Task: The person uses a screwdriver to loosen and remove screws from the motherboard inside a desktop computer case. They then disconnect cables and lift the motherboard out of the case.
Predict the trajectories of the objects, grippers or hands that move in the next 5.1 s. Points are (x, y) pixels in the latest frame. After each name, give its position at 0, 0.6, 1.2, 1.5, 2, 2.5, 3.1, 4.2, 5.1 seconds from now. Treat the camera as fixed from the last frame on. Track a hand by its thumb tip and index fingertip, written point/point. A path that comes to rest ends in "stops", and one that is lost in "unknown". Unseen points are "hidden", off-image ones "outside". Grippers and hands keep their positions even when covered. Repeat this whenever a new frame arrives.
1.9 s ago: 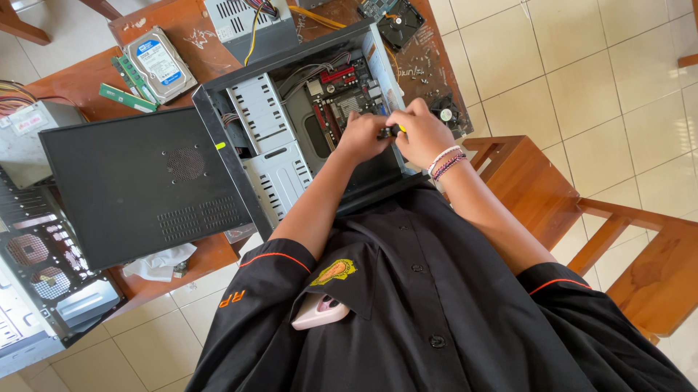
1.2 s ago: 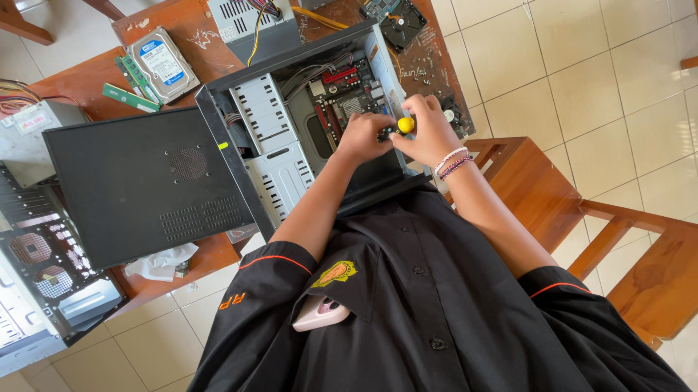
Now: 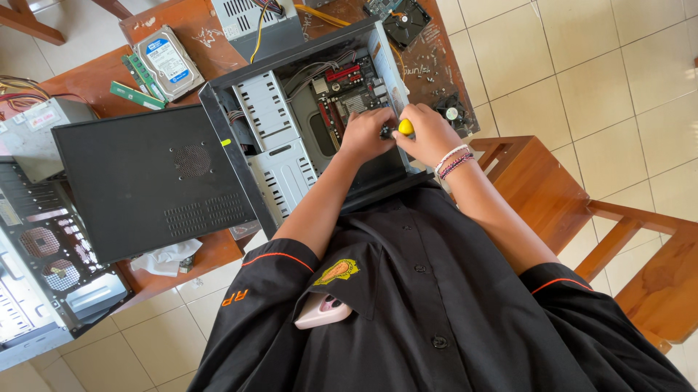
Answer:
yellow and black screwdriver: (395, 130) (414, 129) (453, 111) (469, 97) (500, 83) (556, 79) (562, 105) (486, 45) (443, 83)
left hand: (396, 141)/(393, 125) (384, 149)/(384, 136) (388, 139)/(383, 142) (389, 141)/(386, 142) (392, 79)/(397, 77) (448, 42)/(449, 42) (431, 51)/(435, 52) (336, 62)/(342, 56) (347, 123)/(319, 104)
right hand: (398, 134)/(403, 120) (419, 133)/(420, 118) (481, 111)/(477, 102) (504, 97)/(498, 89) (562, 68)/(540, 77) (615, 78)/(597, 90) (615, 104)/(600, 113) (541, 40)/(541, 26) (485, 74)/(495, 58)

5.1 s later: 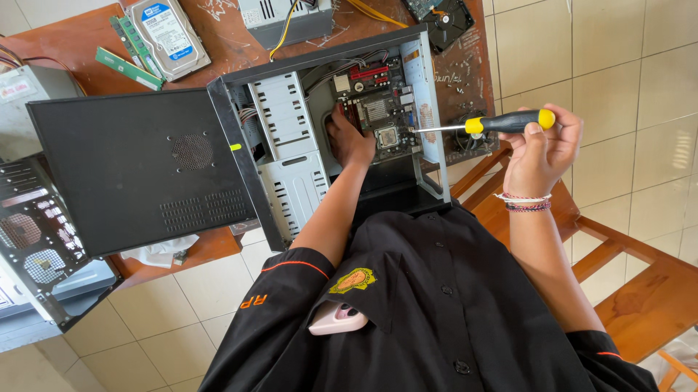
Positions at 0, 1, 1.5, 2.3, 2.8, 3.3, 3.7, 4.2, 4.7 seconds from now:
yellow and black screwdriver: (484, 124) (419, 81) (411, 65) (413, 63) (413, 62) (413, 64) (413, 66) stops
left hand: (365, 133)/(337, 107) (394, 89)/(390, 71) (396, 78)/(396, 80) (393, 79)/(401, 72) (393, 80)/(402, 74) (390, 80)/(401, 73) (393, 80)/(404, 74) (411, 81)/(425, 71) (408, 82)/(408, 69)
right hand: (533, 127)/(548, 112) (430, 82)/(439, 62) (414, 73)/(427, 60) (416, 72)/(431, 58) (417, 71)/(431, 56) (415, 72)/(431, 57) (407, 72)/(435, 65) (409, 76)/(428, 61) (429, 77)/(405, 69)

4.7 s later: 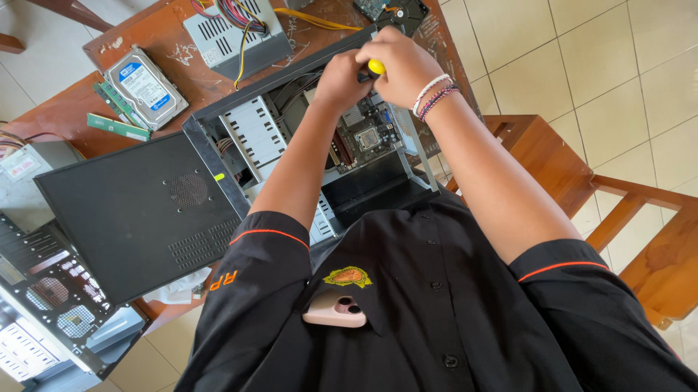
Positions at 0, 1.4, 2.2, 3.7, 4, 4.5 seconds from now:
left hand: (374, 82)/(371, 69) (374, 82)/(371, 69) (367, 80)/(366, 73) (382, 78)/(371, 72) (371, 87)/(376, 56) (375, 85)/(378, 67)
right hand: (388, 73)/(362, 71) (386, 74)/(369, 67) (360, 75)/(378, 56) (368, 87)/(374, 35) (381, 78)/(368, 62) (378, 76)/(374, 61)

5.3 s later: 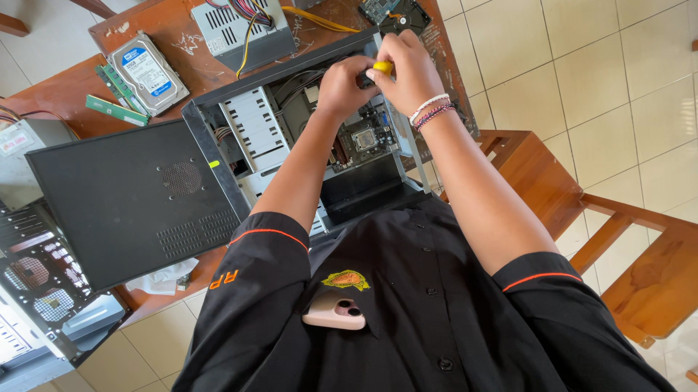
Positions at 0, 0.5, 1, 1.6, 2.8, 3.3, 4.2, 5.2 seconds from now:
yellow and black screwdriver: (372, 74) (369, 81) (371, 77) (391, 70) (557, 110) (605, 140) (572, 126) (481, 126)
left hand: (375, 85)/(379, 71) (374, 86)/(372, 80) (373, 88)/(377, 71) (362, 94)/(365, 68) (451, 56)/(455, 45) (423, 65)/(428, 59) (453, 12)/(458, 8) (338, 145)/(304, 143)
right hand: (374, 73)/(385, 63) (382, 83)/(370, 77) (377, 83)/(381, 68) (396, 72)/(403, 58) (617, 63)/(590, 62) (648, 108)/(628, 109) (611, 86)/(588, 86) (507, 74)/(484, 78)

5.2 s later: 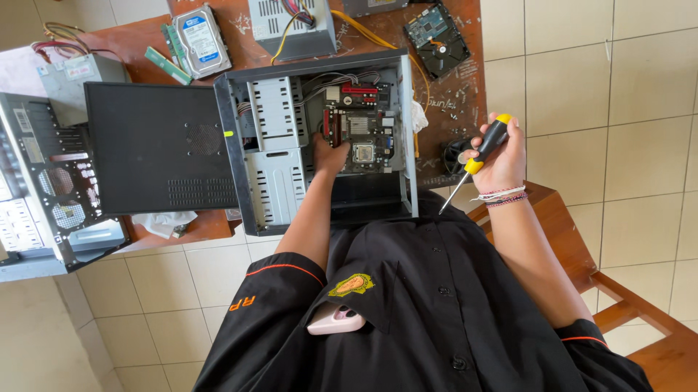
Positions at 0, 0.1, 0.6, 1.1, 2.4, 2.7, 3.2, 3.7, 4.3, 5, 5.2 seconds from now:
yellow and black screwdriver: (477, 162) (474, 163) (474, 164) (485, 166) (448, 144) (431, 138) (427, 106) hidden hidden hidden hidden
black and red motherboard: (359, 127) (358, 131) (360, 129) (364, 133) (347, 160) (335, 173) (349, 160) (350, 157) (342, 153) stops
red and white cable with black connector: (368, 75) (368, 75) (368, 75) (368, 75) (368, 75) (368, 75) (368, 75) (368, 75) (352, 81) stops
left hand: (345, 144)/(317, 135) (345, 147)/(318, 135) (343, 137)/(313, 125) (349, 159)/(327, 149) (322, 177)/(310, 174) (310, 191)/(302, 175) (315, 189)/(320, 177) (323, 177)/(313, 177) (318, 179)/(300, 175) stops
right hand: (512, 118)/(492, 117) (509, 119)/(489, 118) (511, 122)/(491, 122) (527, 127)/(507, 125) (461, 109)/(471, 102) (428, 114)/(439, 104) (430, 110)/(433, 98) (395, 89)/(389, 87) (376, 105)/(360, 95) (368, 97)/(366, 97) (362, 102)/(365, 104)

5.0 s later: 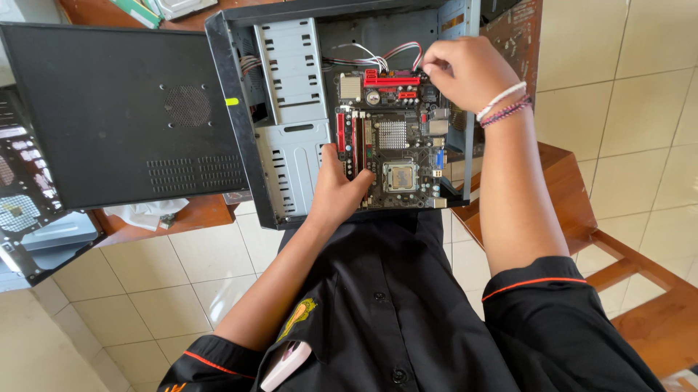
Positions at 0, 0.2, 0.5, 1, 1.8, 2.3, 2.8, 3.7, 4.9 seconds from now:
red and white cable with black connector: (410, 46) (403, 42) (397, 30) (402, 39) (404, 41) (407, 42) (411, 36) (414, 27) (411, 42)
left hand: (367, 172)/(346, 163) (366, 171)/(343, 164) (365, 170)/(342, 165) (365, 169)/(341, 148) (368, 169)/(342, 151) (366, 168)/(345, 164) stops
right hand: (428, 62)/(423, 61) (416, 68)/(417, 70) (406, 60)/(417, 69) (414, 63)/(429, 70) (422, 62)/(430, 74) (417, 66)/(428, 73) (426, 52)/(435, 61) (425, 39)/(418, 45) (418, 48)/(420, 54)

